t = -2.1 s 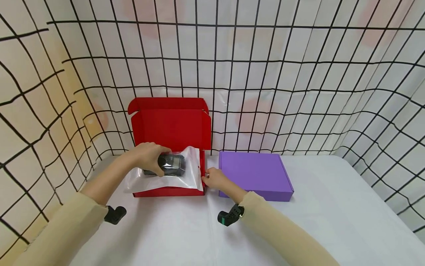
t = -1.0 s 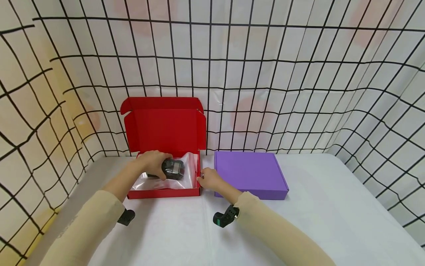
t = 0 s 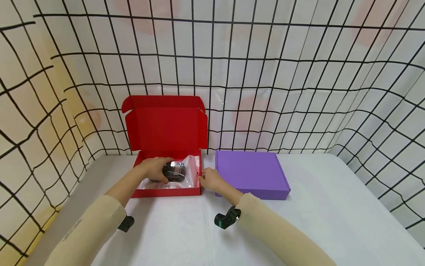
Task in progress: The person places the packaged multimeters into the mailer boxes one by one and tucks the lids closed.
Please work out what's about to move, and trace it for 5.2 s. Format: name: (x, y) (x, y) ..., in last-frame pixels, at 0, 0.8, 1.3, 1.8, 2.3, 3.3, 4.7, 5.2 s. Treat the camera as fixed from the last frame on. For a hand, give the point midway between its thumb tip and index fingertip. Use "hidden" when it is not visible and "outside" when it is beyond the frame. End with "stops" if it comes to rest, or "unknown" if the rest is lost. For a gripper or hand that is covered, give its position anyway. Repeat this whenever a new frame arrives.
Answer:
red mailer box: (167, 151) (166, 151) (166, 150) (165, 150) (166, 153) (164, 166) (164, 173) (164, 175)
left hand: (175, 172) (138, 148) (130, 130) (136, 132) (131, 133) (124, 144) (131, 170) (133, 177)
right hand: (203, 179) (210, 149) (210, 134) (202, 136) (206, 137) (206, 149) (200, 168) (200, 174)

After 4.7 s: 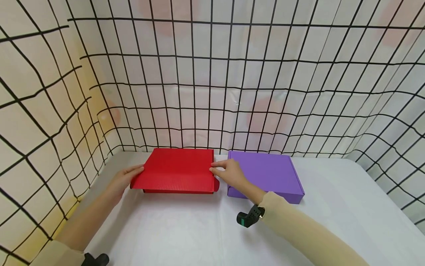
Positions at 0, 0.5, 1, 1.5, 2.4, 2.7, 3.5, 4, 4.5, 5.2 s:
left hand: (148, 166) (149, 173) (148, 175) (150, 183) (150, 186) (149, 187) (148, 187) (150, 180) stops
right hand: (213, 168) (213, 173) (213, 175) (213, 178) (215, 184) (216, 184) (215, 182) (209, 185) stops

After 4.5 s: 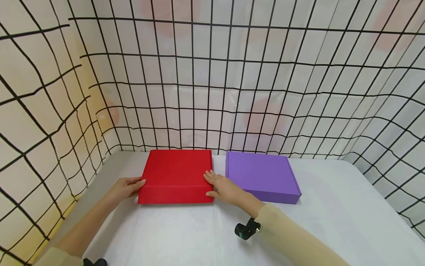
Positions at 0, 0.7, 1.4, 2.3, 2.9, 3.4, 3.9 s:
right hand: (208, 185) (209, 186) (210, 187) (206, 175) stops

